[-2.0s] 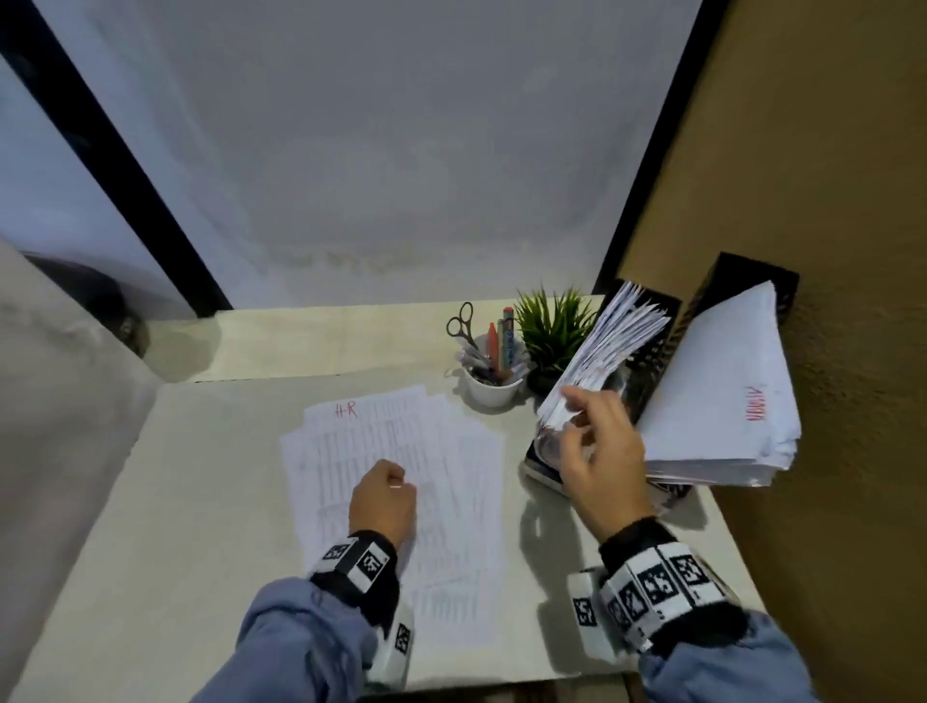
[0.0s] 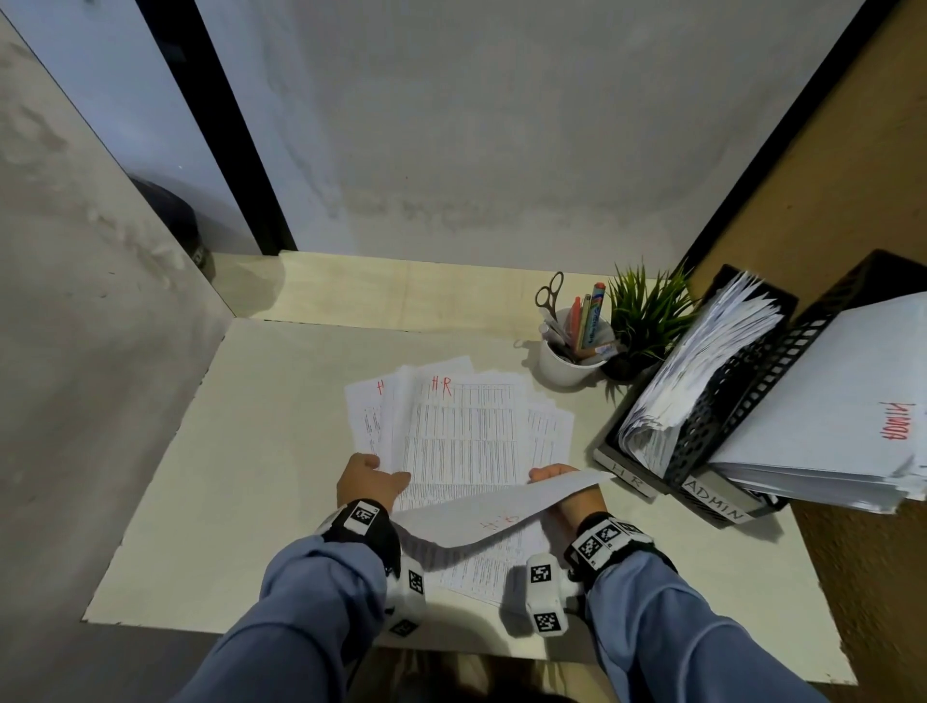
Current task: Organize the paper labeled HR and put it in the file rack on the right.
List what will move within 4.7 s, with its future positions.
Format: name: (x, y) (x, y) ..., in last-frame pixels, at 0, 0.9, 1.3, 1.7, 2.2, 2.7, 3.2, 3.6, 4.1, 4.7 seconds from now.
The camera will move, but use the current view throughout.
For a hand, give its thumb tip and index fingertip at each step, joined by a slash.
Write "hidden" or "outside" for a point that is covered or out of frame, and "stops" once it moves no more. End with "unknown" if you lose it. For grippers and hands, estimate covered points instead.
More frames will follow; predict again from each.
first batch of HR papers: (478, 515) (482, 502) (479, 517) (481, 518) (483, 517) (487, 514) (484, 514) (491, 475) (486, 462) (497, 410)
left hand: (404, 476)/(380, 463) (378, 462)/(386, 466) (401, 476)/(387, 460) (391, 487)/(405, 491) (390, 499)/(409, 490) (374, 458)/(342, 470) (354, 437)/(348, 438) (251, 358)/(256, 364) (424, 453)/(408, 461) (437, 403)/(432, 385)
right hand: (550, 483)/(544, 471) (543, 514)/(545, 492) (546, 497)/(545, 488) (545, 505)/(543, 485) (549, 505)/(549, 489) (549, 511)/(547, 493) (546, 507)/(544, 493) (547, 477)/(543, 457) (564, 479)/(552, 471) (566, 401)/(572, 384)

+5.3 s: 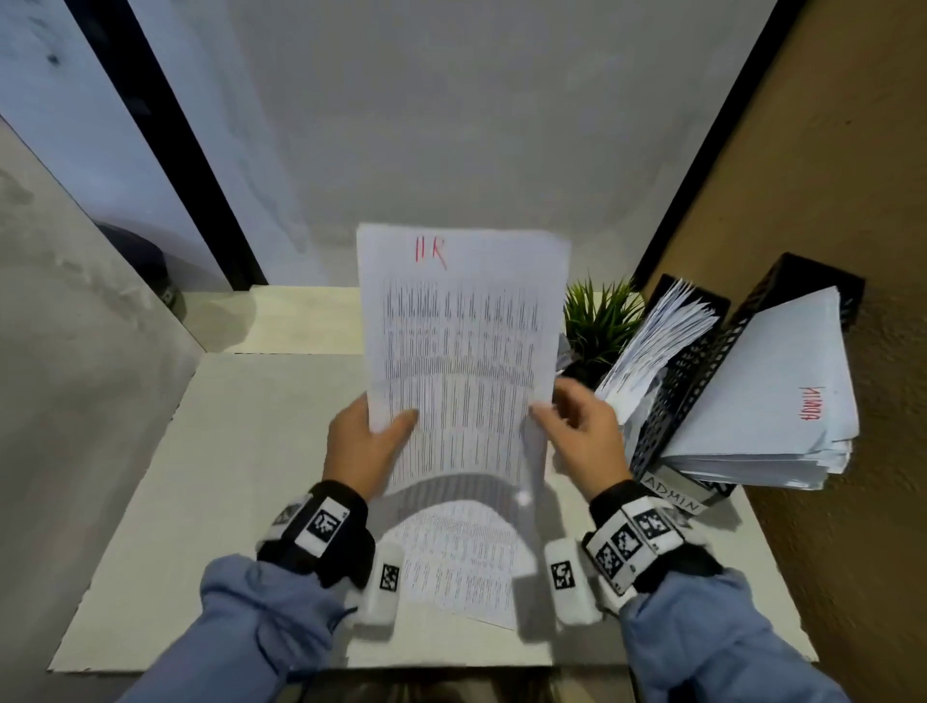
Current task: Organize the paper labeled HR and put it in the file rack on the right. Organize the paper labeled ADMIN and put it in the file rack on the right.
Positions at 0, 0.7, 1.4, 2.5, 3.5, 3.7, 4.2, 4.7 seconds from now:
first batch of HR papers: (461, 370) (625, 304) (665, 371) hidden hidden hidden hidden hidden
batch of ADMIN papers: (461, 551) (461, 551) (461, 551) (471, 499) (464, 504) stops
left hand: (413, 409)/(412, 399) (567, 296)/(575, 288) (665, 356)/(639, 360) (412, 504)/(403, 492) (372, 486)/(384, 477) (389, 506)/(408, 489) (372, 489)/(374, 485) (379, 485)/(398, 473)
right hand: (531, 405)/(529, 384) (653, 373)/(645, 361) (647, 382)/(662, 350) (526, 514)/(533, 497) (547, 489)/(552, 478) (532, 493)/(532, 472) (528, 486)/(529, 472) (534, 496)/(532, 493)

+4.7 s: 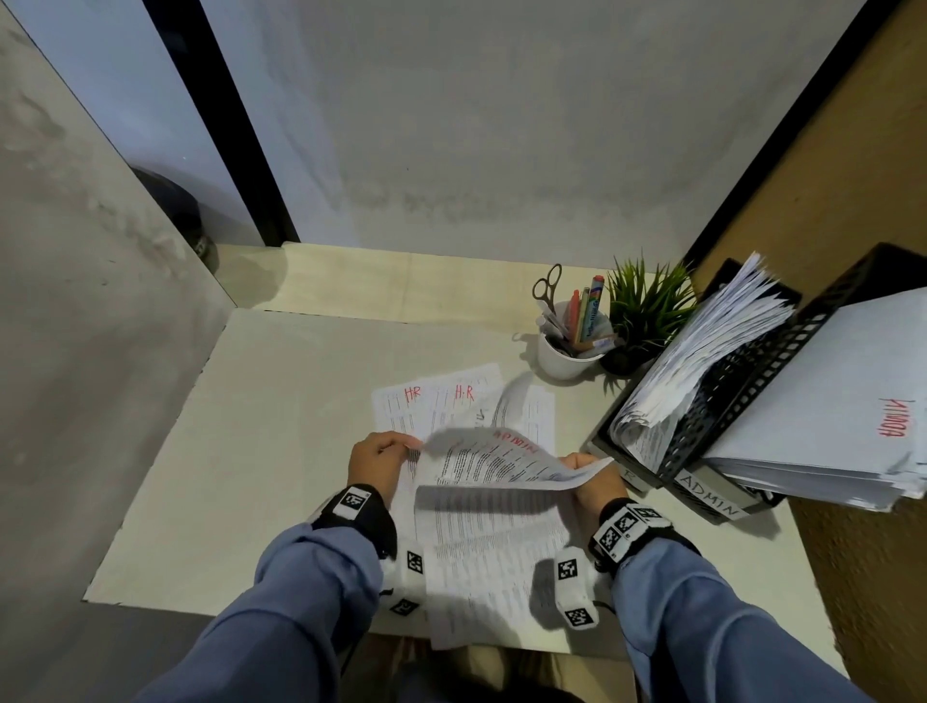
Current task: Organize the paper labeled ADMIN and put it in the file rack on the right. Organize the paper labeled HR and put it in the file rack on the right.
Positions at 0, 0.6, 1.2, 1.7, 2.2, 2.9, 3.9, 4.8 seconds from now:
batch of ADMIN papers: (492, 493) (488, 465) (491, 413) (795, 306) outside (824, 386) (835, 396) (835, 396)
second batch of HR papers: (452, 406) (452, 406) (452, 406) (452, 406) (452, 406) (452, 406) (452, 406) (470, 457)
left hand: (403, 457)/(422, 448) (442, 414)/(438, 407) (449, 431)/(451, 423) (701, 335)/(649, 373) (858, 371)/(917, 315) (770, 460)/(768, 428) (406, 462)/(366, 467) (398, 450)/(396, 448)
right hand: (561, 484)/(560, 481) (538, 454)/(544, 445) (537, 443)/(532, 439) (905, 370)/outside (863, 439)/(863, 436) (892, 418)/(894, 400) (551, 497)/(569, 478) (547, 466)/(550, 457)

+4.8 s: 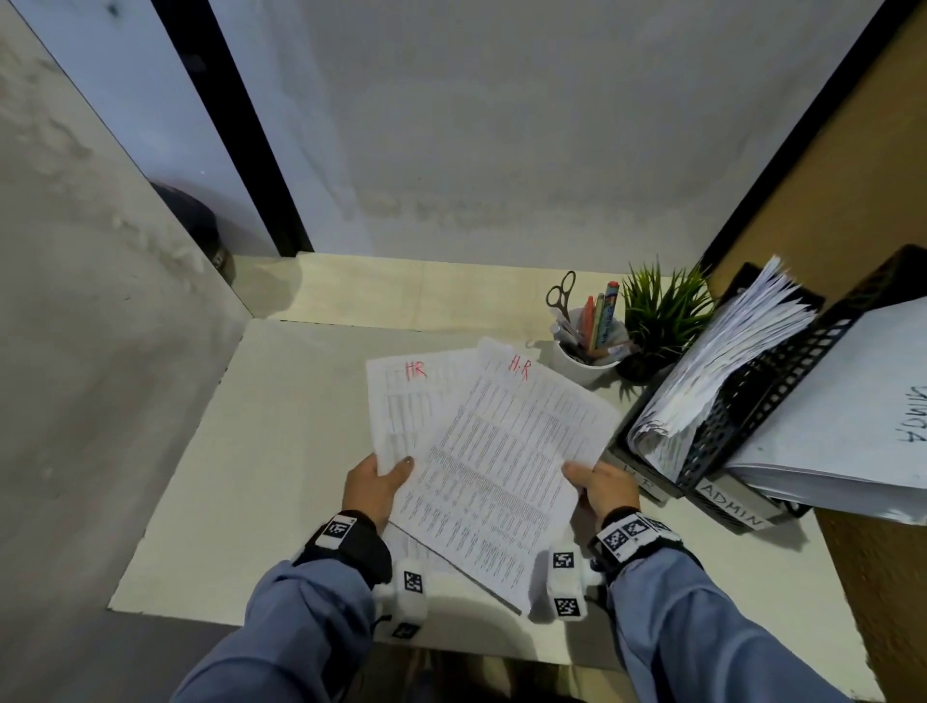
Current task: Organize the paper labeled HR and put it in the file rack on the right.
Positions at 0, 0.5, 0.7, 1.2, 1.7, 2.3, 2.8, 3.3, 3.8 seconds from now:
second batch of HR papers: (485, 467) (493, 492) (503, 493) (509, 486) (514, 518) (513, 482) (513, 389) (530, 381) (739, 279)
left hand: (413, 459)/(411, 458) (418, 466)/(419, 461) (438, 492)/(451, 473) (433, 479)/(398, 459) (447, 502)/(411, 471) (450, 471)/(458, 478) (451, 409)/(446, 393) (467, 426)/(472, 413) (648, 295)/(649, 294)
right hand: (563, 475)/(566, 466) (578, 490)/(579, 479) (561, 480)/(557, 460) (584, 506)/(585, 489) (602, 471)/(593, 490) (569, 476)/(563, 470) (580, 398)/(586, 384) (596, 397)/(599, 380) (703, 382)/(709, 375)

